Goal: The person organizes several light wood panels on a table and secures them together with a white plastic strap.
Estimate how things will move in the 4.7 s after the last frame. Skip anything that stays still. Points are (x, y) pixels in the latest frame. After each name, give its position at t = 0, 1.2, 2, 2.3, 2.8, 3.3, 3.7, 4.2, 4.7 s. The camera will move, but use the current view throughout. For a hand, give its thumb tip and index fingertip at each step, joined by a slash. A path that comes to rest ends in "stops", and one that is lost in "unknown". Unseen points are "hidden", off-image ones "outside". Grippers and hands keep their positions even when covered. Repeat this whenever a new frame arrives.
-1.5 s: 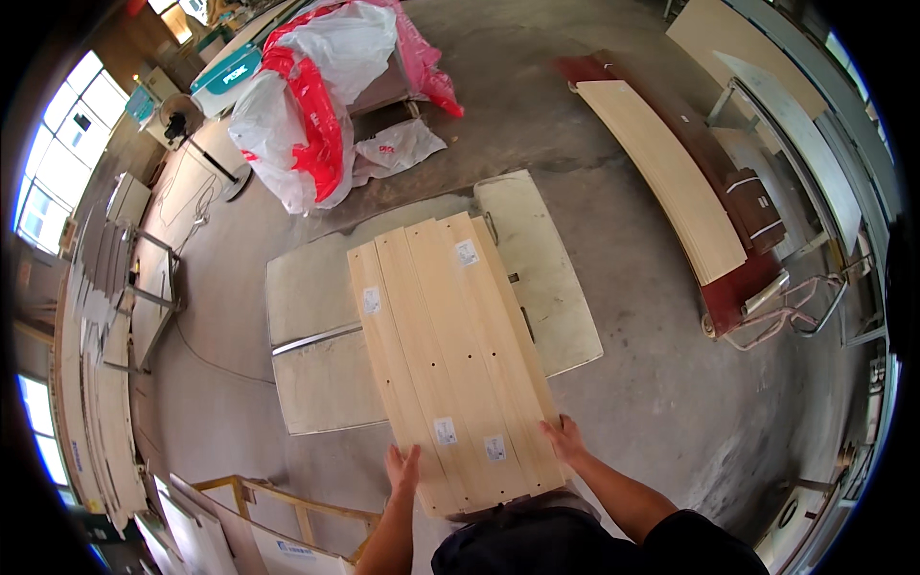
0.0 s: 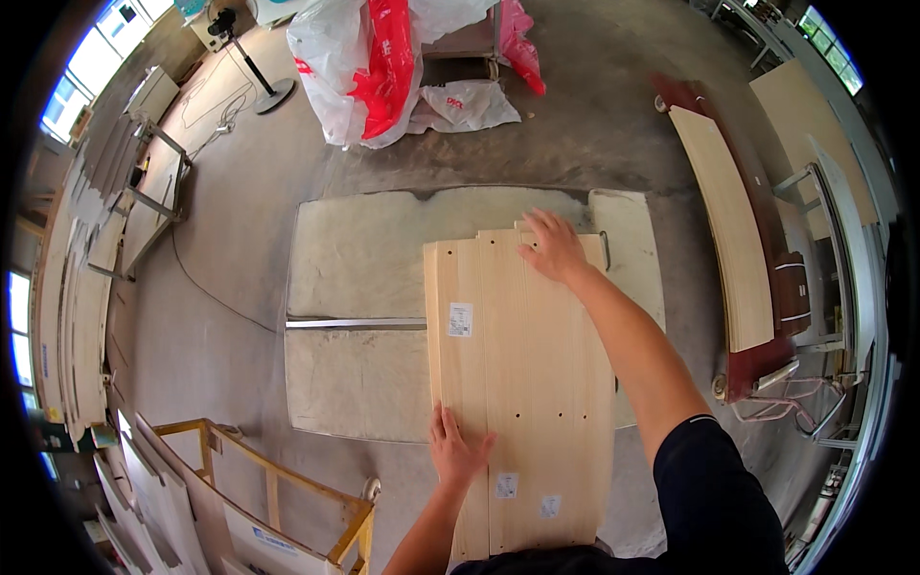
left hand: (492, 435)/(445, 408) (485, 476)/(444, 441) (479, 472)/(432, 439) (438, 480)/(423, 464) (453, 555)/(463, 551) outside outside outside outside
right hand: (523, 249)/(532, 214) (592, 377)/(617, 341) (580, 398)/(608, 361) (593, 405)/(618, 371) (604, 479)/(603, 464) (629, 489)/(630, 479) (568, 569)/(568, 553) (569, 570)/(571, 553) (597, 537)/(601, 527)

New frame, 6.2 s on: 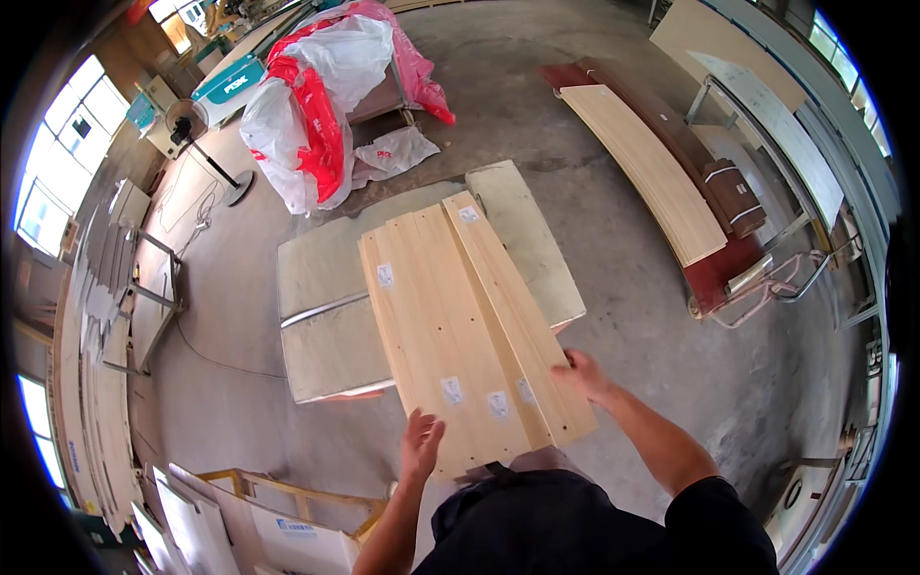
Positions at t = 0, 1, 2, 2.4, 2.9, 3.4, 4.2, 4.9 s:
narrow light wood plank: (515, 309) (589, 283) (654, 169) (644, 140) (595, 135) (564, 135) (578, 142) (524, 314)
left hand: (442, 425)/(421, 407) (665, 385)/(605, 305) (655, 398)/(648, 364) (704, 340)/(681, 308) (699, 301)/(660, 268) (671, 293)/(621, 261) (691, 299)/(643, 276) (442, 456)/(429, 455)
right hand: (551, 367)/(547, 363) (606, 268)/(559, 275) (709, 186)/(664, 164) (718, 132)/(657, 132) (654, 115)/(593, 115) (608, 112)/(555, 110) (624, 120)/(566, 124) (551, 383)/(550, 366)

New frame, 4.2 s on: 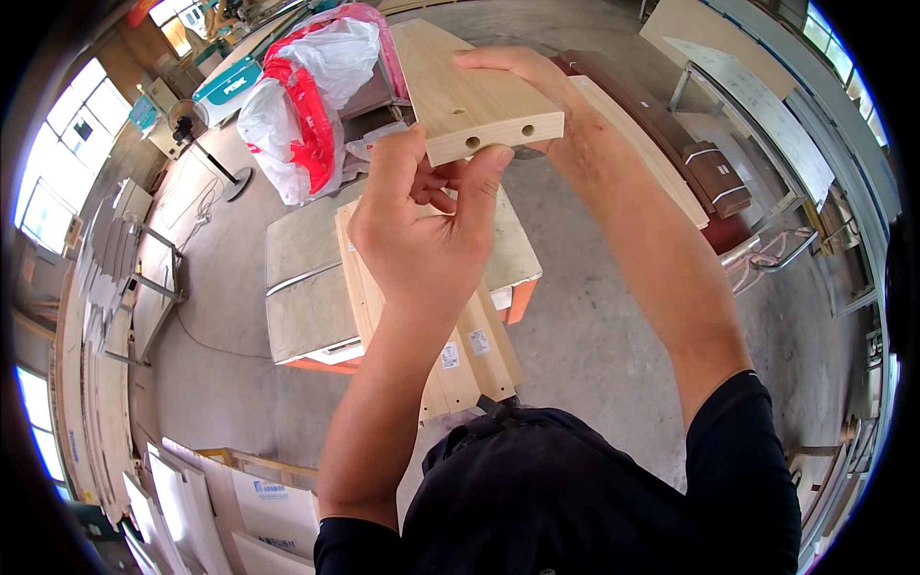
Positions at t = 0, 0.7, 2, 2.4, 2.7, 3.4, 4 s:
stack of light wood panels: (463, 342) (463, 342) (381, 256) (394, 267) (398, 270) (406, 286) (412, 291)
narrow light wood plank: (463, 89) (473, 267) (461, 267) stops
left hand: (501, 154)/(445, 138) (403, 411)/(393, 411) (400, 373)/(373, 368) (401, 374)/(373, 368) (404, 374)/(378, 368) (399, 372)/(386, 375) (401, 372)/(387, 387)
right hand: (461, 56)/(437, 73) (505, 337)/(507, 324) (519, 355)/(525, 361) (509, 359)/(518, 344) (492, 352)/(506, 323) (499, 334)/(518, 319) (493, 326)/(512, 309)

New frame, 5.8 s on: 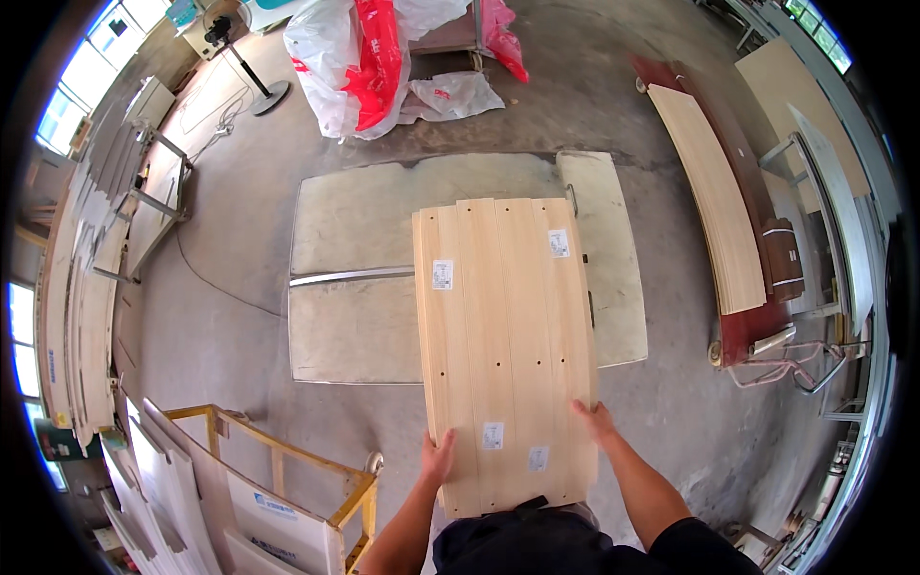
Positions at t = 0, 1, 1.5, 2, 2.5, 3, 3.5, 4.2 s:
stack of light wood panels: (507, 358) (529, 371) (505, 353) (505, 353) (505, 353) (505, 353) (505, 353) (494, 361)
white plastic strap: (352, 275) (361, 282) (334, 234) (503, 204) (518, 206) (467, 257) (463, 271) (342, 274)
left hand: (450, 430)/(444, 428) (292, 286)/(283, 303) (310, 210)/(309, 206) (313, 208)/(317, 208) (299, 212)/(309, 199) (299, 231)/(312, 218) (333, 251)/(342, 237) (438, 456)/(413, 438)
right hand: (573, 402)/(584, 404) (595, 426)/(602, 419) (561, 272)/(553, 245) (667, 241)/(663, 237) (657, 254)/(656, 259) (608, 253)/(608, 249) (593, 266)/(595, 254) (584, 447)/(586, 435)

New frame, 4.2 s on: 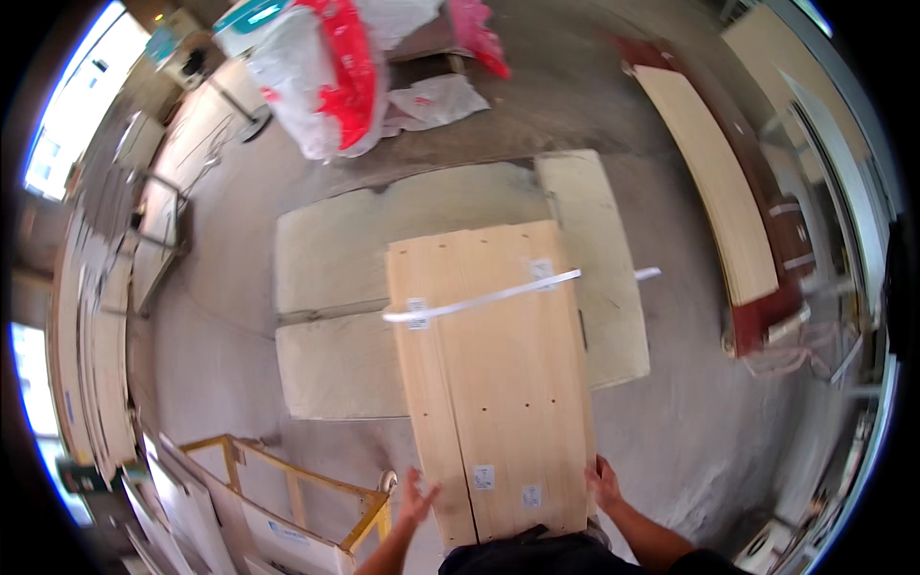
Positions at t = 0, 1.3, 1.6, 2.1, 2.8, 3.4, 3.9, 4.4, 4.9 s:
narrow light wood plank: (562, 381) (569, 366) (562, 369) (562, 362) (566, 366) stops
left hand: (440, 482)/(415, 463) (454, 502)/(462, 492) (454, 508)/(460, 496) (446, 503)/(455, 493) (443, 460)/(435, 456) (451, 466)/(446, 461) (445, 455)/(424, 442) (458, 467)/(416, 445) (463, 518)/(461, 519)
right hand: (588, 469)/(591, 456) (579, 488)/(566, 482) (580, 494)/(568, 487) (575, 492)/(563, 485) (581, 448)/(579, 439) (576, 456)/(578, 452) (584, 446)/(598, 428) (582, 482)/(596, 461) (565, 505)/(552, 502)

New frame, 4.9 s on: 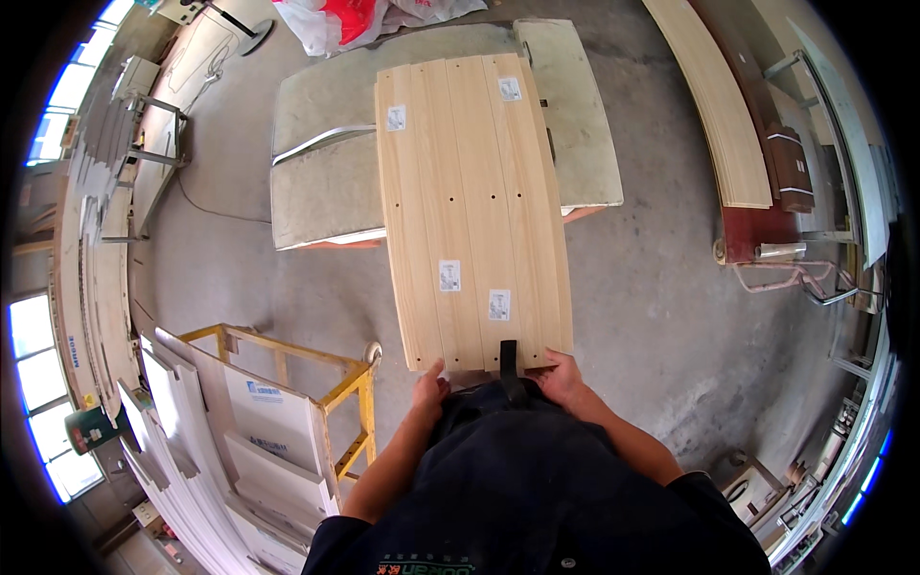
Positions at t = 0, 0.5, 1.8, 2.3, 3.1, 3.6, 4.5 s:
white plastic strap: (322, 137) (322, 137) (322, 137) (322, 137) (322, 137) (322, 137) (302, 99)
left hand: (437, 359)/(438, 368) (471, 346)/(486, 346) (429, 323)/(415, 321) (436, 312)/(420, 313) (430, 296)/(422, 300) (421, 302)/(415, 305) (312, 103)/(319, 97)
right hand: (545, 351)/(531, 349) (534, 339)/(524, 334) (517, 322)/(551, 280) (524, 329)/(556, 288) (555, 277)/(556, 285) (559, 263)/(582, 247) (487, 162)/(491, 127)

